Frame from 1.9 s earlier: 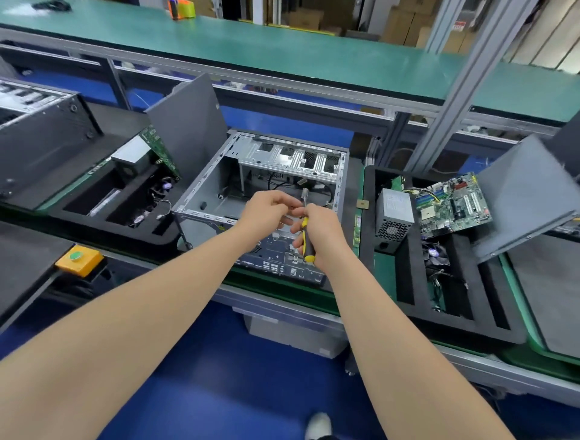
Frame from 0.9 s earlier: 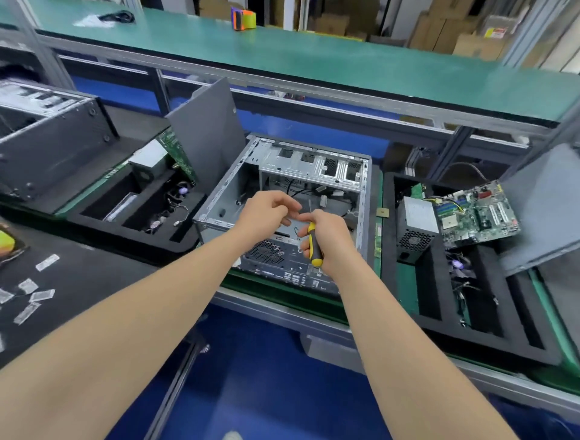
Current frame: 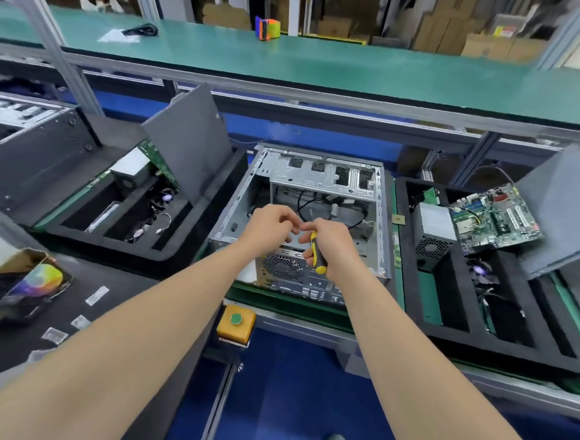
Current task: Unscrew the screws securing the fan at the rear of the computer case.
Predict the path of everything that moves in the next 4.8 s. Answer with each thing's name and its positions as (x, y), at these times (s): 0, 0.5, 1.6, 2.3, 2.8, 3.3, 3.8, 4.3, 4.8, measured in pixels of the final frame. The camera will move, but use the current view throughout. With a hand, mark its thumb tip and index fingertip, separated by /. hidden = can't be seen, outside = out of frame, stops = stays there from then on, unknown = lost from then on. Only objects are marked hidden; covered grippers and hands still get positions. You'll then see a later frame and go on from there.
yellow and black screwdriver: (315, 249) (281, 268) (261, 301) (255, 297) (259, 293) (262, 297) (257, 294) (264, 264) (257, 295)
left hand: (283, 224)/(302, 228) (269, 238)/(279, 239) (256, 255)/(269, 237) (251, 249)/(269, 236) (255, 248)/(274, 241) (262, 246)/(272, 239) stops
right hand: (315, 229)/(302, 232) (279, 246)/(271, 250) (260, 275)/(248, 274) (254, 270)/(244, 274) (263, 270)/(256, 275) (262, 277)/(247, 277) (255, 268)/(243, 266) (263, 277)/(267, 271) (255, 270)/(245, 271)

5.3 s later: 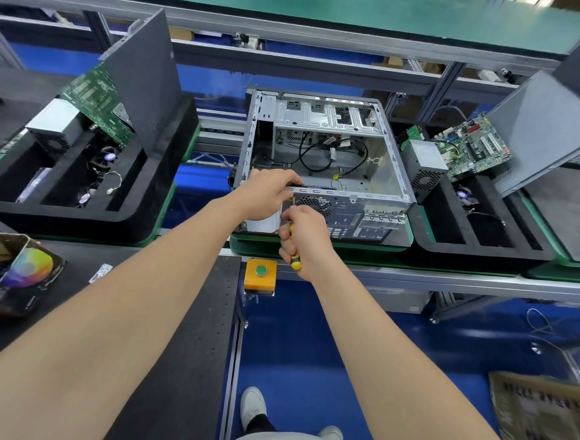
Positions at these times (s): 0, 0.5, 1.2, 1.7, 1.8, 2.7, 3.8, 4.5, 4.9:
yellow and black screwdriver: (294, 240) (298, 238) (295, 240) (296, 239) (298, 237) (294, 207) (296, 206) (294, 238) (295, 206)
right hand: (294, 216)/(282, 220) (300, 211)/(290, 223) (294, 219)/(282, 223) (294, 219)/(281, 224) (291, 216)/(281, 217) (294, 211)/(292, 218) (299, 225)/(300, 220) (293, 210)/(280, 210) (296, 215)/(297, 225)

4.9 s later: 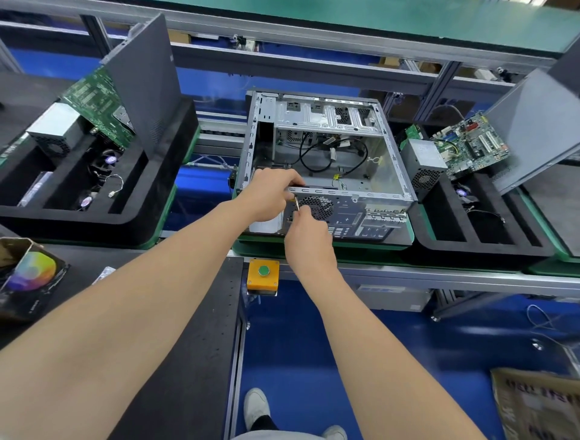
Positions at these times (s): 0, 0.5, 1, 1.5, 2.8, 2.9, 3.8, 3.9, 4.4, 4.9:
yellow and black screwdriver: (297, 206) (313, 225) (299, 236) (301, 236) (303, 237) (301, 240) (302, 234) (308, 233) (296, 206) (302, 238)
right hand: (299, 214)/(299, 225) (298, 209)/(294, 212) (299, 217)/(292, 222) (296, 216)/(284, 218) (296, 212)/(288, 213) (295, 213)/(285, 213) (296, 214)/(287, 214) (298, 211)/(291, 212) (299, 220)/(295, 222) (297, 217)/(285, 218)

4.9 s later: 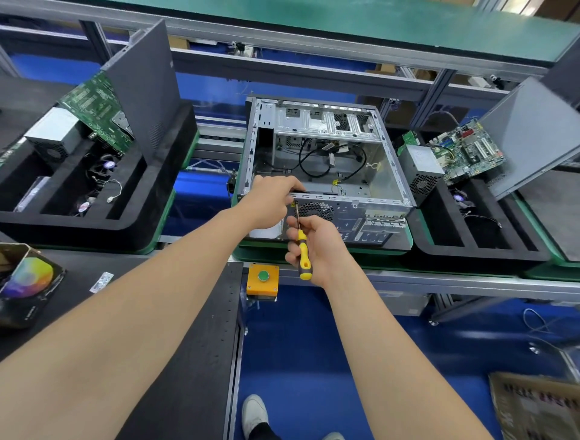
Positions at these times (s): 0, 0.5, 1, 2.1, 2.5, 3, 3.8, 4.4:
yellow and black screwdriver: (303, 244) (301, 247) (298, 212) (298, 212) (300, 247) (300, 247) (299, 214) (300, 217)
left hand: (284, 192)/(300, 184) (286, 192)/(302, 186) (287, 193)/(301, 188) (287, 193)/(302, 188) (285, 193)/(300, 187) (286, 192)/(301, 187) (279, 192)/(281, 191) (301, 207)/(306, 209)
right hand: (298, 223)/(286, 224) (296, 220)/(289, 220) (302, 221)/(304, 227) (301, 222)/(302, 231) (299, 225)/(282, 232) (295, 219)/(284, 219) (300, 217)/(298, 229) (301, 219)/(296, 214)

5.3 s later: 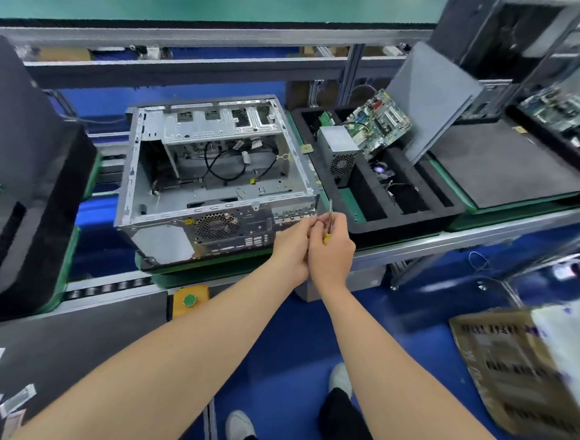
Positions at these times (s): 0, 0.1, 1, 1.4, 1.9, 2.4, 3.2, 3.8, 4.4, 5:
yellow and black screwdriver: (328, 231) (348, 227) (378, 205) (344, 156) (203, 242) (220, 289) (216, 275) (201, 251) (212, 283) (208, 285)
left hand: (320, 222)/(326, 220) (338, 216)/(344, 217) (366, 190)/(372, 190) (335, 134)/(340, 126) (164, 227)/(181, 222) (203, 251)/(199, 232) (193, 246)/(193, 228) (198, 246)/(195, 227) (201, 239)/(195, 230) (197, 249)/(195, 226)
right hand: (321, 224)/(320, 224) (342, 219)/(341, 219) (379, 190)/(376, 193) (343, 135)/(337, 136) (185, 221)/(179, 225) (209, 267)/(203, 269) (203, 259)/(192, 263) (204, 258)/(205, 257) (204, 261)/(191, 266) (205, 260)/(195, 269)

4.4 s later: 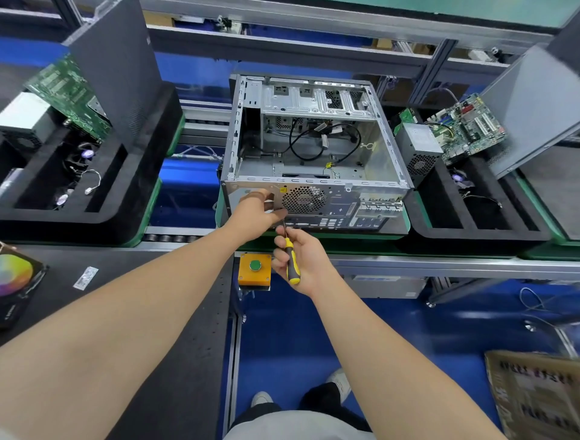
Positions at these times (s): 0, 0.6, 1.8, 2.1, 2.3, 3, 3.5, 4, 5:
yellow and black screwdriver: (290, 253) (285, 254) (288, 255) (286, 224) (287, 226) (290, 257) (295, 252) (300, 247) (288, 256)
left hand: (285, 210)/(280, 201) (278, 219)/(279, 197) (275, 221)/(281, 198) (284, 217)/(282, 199) (287, 213)/(281, 200) (287, 213)/(282, 204) (284, 215)/(278, 200) (278, 218)/(281, 201) (274, 218)/(278, 199)
right hand: (285, 231)/(275, 233) (286, 231)/(275, 237) (284, 234)/(273, 238) (288, 232)/(287, 232) (289, 227)/(285, 237) (283, 232)/(275, 233) (289, 241)/(292, 226) (289, 229)/(278, 230) (287, 230)/(282, 234)

